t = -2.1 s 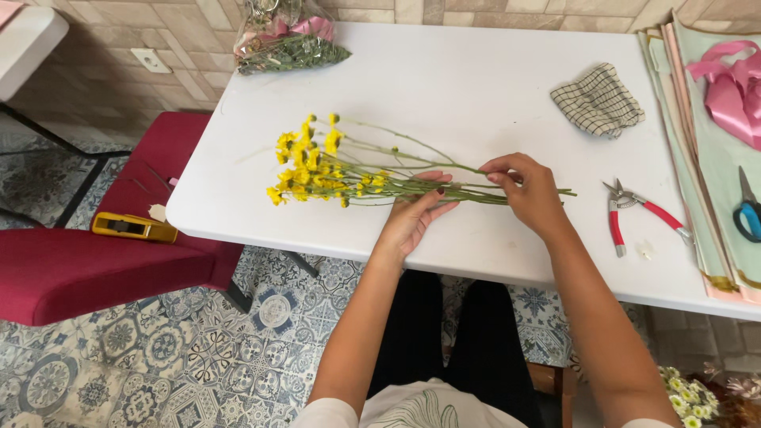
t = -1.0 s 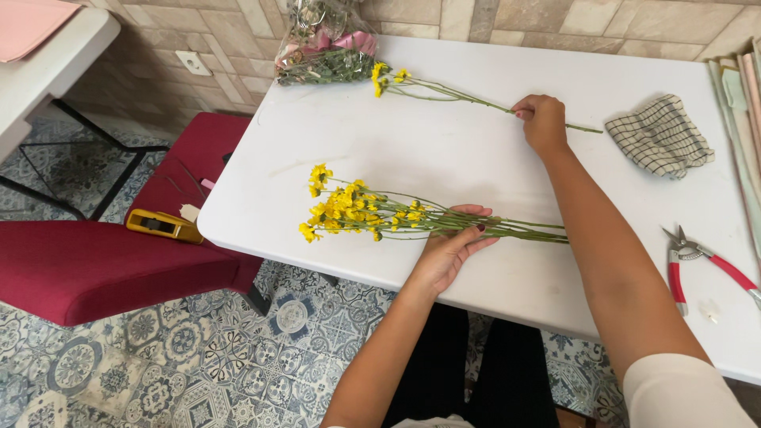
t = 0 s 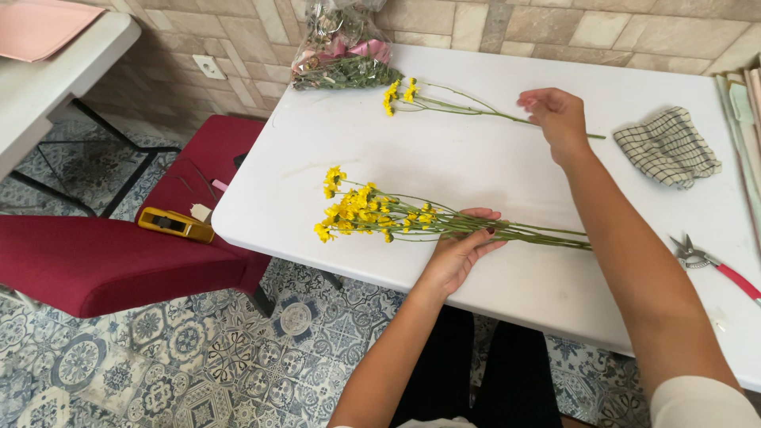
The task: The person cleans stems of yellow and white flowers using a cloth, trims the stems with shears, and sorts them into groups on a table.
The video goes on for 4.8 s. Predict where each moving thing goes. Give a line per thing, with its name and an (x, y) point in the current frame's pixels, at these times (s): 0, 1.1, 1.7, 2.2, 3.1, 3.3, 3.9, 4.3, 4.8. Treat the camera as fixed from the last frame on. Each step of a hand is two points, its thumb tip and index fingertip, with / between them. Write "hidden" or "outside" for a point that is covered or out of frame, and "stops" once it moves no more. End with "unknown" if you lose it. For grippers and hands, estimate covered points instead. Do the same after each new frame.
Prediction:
yellow flower stem: hidden (488, 153) (481, 167) stops
yellow flower stem: hidden hidden hidden (478, 229) (482, 211) (497, 194) (604, 145) (498, 187) (481, 210)
left hand: (493, 231)/(490, 213) (490, 239)/(490, 212) (493, 238)/(492, 214) (492, 237)/(490, 222) (491, 245)/(487, 230) (491, 251)/(486, 237) (484, 255)/(480, 250) (470, 255)/(467, 243) (462, 267)/(461, 259)
right hand: (530, 106)/(526, 97) (518, 160)/(515, 156) (533, 167)/(527, 159) (518, 240)/(518, 236) (522, 226)/(523, 225) (538, 207)/(537, 209) (605, 164)/(597, 164) (535, 195)/(533, 192) (516, 217)/(513, 215)

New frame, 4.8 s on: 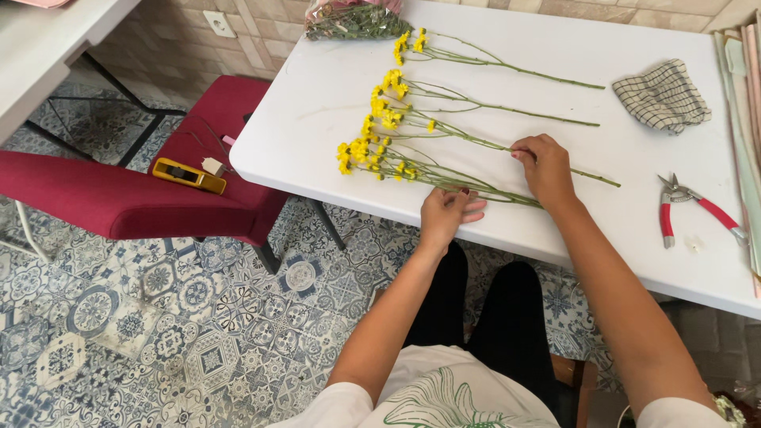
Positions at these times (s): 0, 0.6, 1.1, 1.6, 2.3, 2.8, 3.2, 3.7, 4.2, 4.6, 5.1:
bunch of yellow flowers: (452, 183) (453, 181) (462, 181) (476, 176) (498, 182) stops
bunch of white flowers: (730, 411) (730, 411) (730, 411) (730, 411) (730, 411) (753, 405) (737, 413) outside outside outside outside
left hand: (465, 192)/(464, 188) (461, 196)/(462, 190) (414, 186)/(415, 184) (396, 180)/(402, 175) (638, 227)/(651, 227) (671, 231)/(682, 234) (671, 236)/(683, 241) (672, 262)/(691, 266) outside outside outside
right hand: (516, 151)/(514, 149) (515, 185)/(514, 174) (525, 194)/(523, 193) (610, 210)/(603, 203) outside (706, 408)/outside (686, 411)/(710, 416) outside outside outside outside

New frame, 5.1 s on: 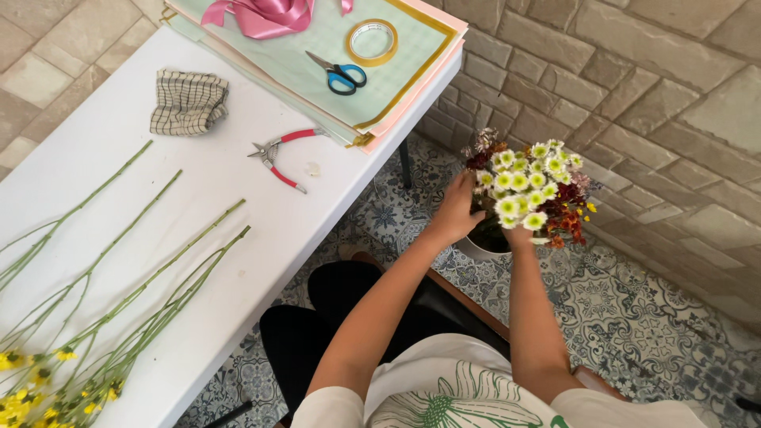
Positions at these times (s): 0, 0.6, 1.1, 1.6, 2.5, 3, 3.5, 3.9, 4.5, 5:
bunch of white flowers: (523, 193) (509, 204) (508, 188) (521, 187) (526, 187) (510, 181) (510, 203) (496, 190) (332, 198) (217, 255)
left hand: (486, 212)/(481, 179) (461, 231)/(462, 209) (473, 229)/(471, 203) (489, 227)/(488, 199) (496, 225)/(491, 196) (512, 201)/(496, 170) (497, 218)/(487, 190) (494, 204)/(467, 161) (390, 200)/(382, 176) (275, 237)/(271, 218)
right hand: (477, 204)/(501, 188) (477, 216)/(495, 216) (490, 213)/(497, 221) (491, 207)/(500, 209) (490, 208)/(501, 209) (498, 208)/(503, 204) (494, 205)/(503, 197) (496, 197)/(504, 185) (400, 204)/(386, 177) (208, 134)/(188, 106)

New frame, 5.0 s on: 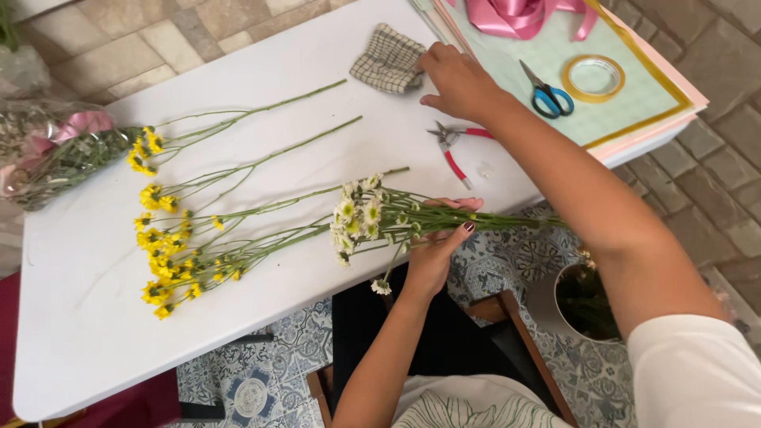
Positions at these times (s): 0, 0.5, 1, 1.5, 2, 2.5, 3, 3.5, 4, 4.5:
bunch of white flowers: (442, 219) (413, 211) (412, 207) (441, 221) (443, 227) (444, 226) (431, 216) (447, 217) (463, 210) (465, 225)
checkered cloth: (389, 59) (421, 59) (559, 203) (579, 216) (568, 220) (572, 220) (610, 206) (621, 219) (653, 210) (632, 209)
left hand: (470, 224)/(470, 205) (430, 215)/(424, 198) (433, 212)/(415, 200) (465, 235)/(443, 207) (490, 232)/(487, 224) (492, 233)/(489, 229) (466, 220)/(460, 220) (483, 221)/(478, 217) (481, 210)/(480, 208) (484, 226)/(482, 225)
right hand: (424, 103)/(422, 73) (427, 40)/(435, 39) (510, 235)/(522, 216) (520, 217)/(545, 226) (502, 228)/(530, 228) (511, 237)/(527, 211) (527, 242)/(548, 193) (552, 223)/(571, 218) outside/(704, 161) (743, 178)/(696, 193)

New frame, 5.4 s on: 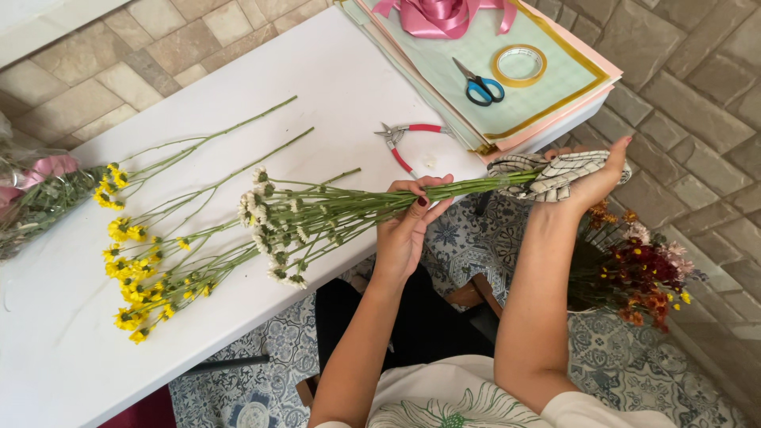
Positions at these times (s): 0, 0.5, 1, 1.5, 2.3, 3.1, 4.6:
bunch of white flowers: (398, 201) (372, 199) (389, 222) (350, 230) (256, 245) (238, 242) (173, 228)
checkered cloth: (559, 175) (564, 168) (490, 193) (467, 160) (374, 31) (364, 79) (364, 79)
left hand: (425, 199)/(421, 198) (394, 198)/(392, 198) (418, 215)/(413, 217) (370, 219)/(367, 223) (271, 240)/(272, 236) (269, 234)/(261, 229) (192, 244)/(186, 210)
right hand: (625, 138)/(602, 145) (643, 173)/(604, 149) (539, 156)/(515, 158) (506, 118)/(484, 118) outside (323, 88)/(326, 65) (359, 172)/(368, 144)

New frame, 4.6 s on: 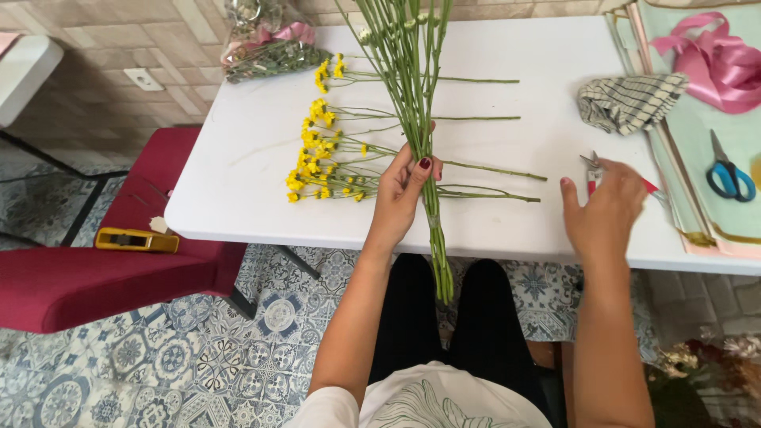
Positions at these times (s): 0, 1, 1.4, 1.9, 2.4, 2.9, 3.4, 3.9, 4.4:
bunch of white flowers: (420, 137) (481, 138) (482, 139) (472, 136) (461, 130) (457, 132) (452, 131) (458, 129) (448, 131)
red-handled shears: (602, 174) (531, 257) (500, 273) (490, 261) (479, 254) stops
left hand: (428, 159)/(434, 128) (485, 155)/(487, 123) (482, 157)/(491, 129) (474, 155)/(481, 126) (465, 151)/(470, 122) (461, 153)/(469, 128) (453, 147)/(466, 122) (457, 144)/(471, 119) (449, 149)/(461, 123)
right hand: (567, 183)/(593, 163) (548, 264)/(514, 256) (507, 272)/(485, 294) (488, 260)/(477, 289) (477, 254)/(468, 281) (476, 251)/(468, 279) (482, 254)/(462, 279) (477, 250)/(457, 282) (467, 248)/(461, 279)

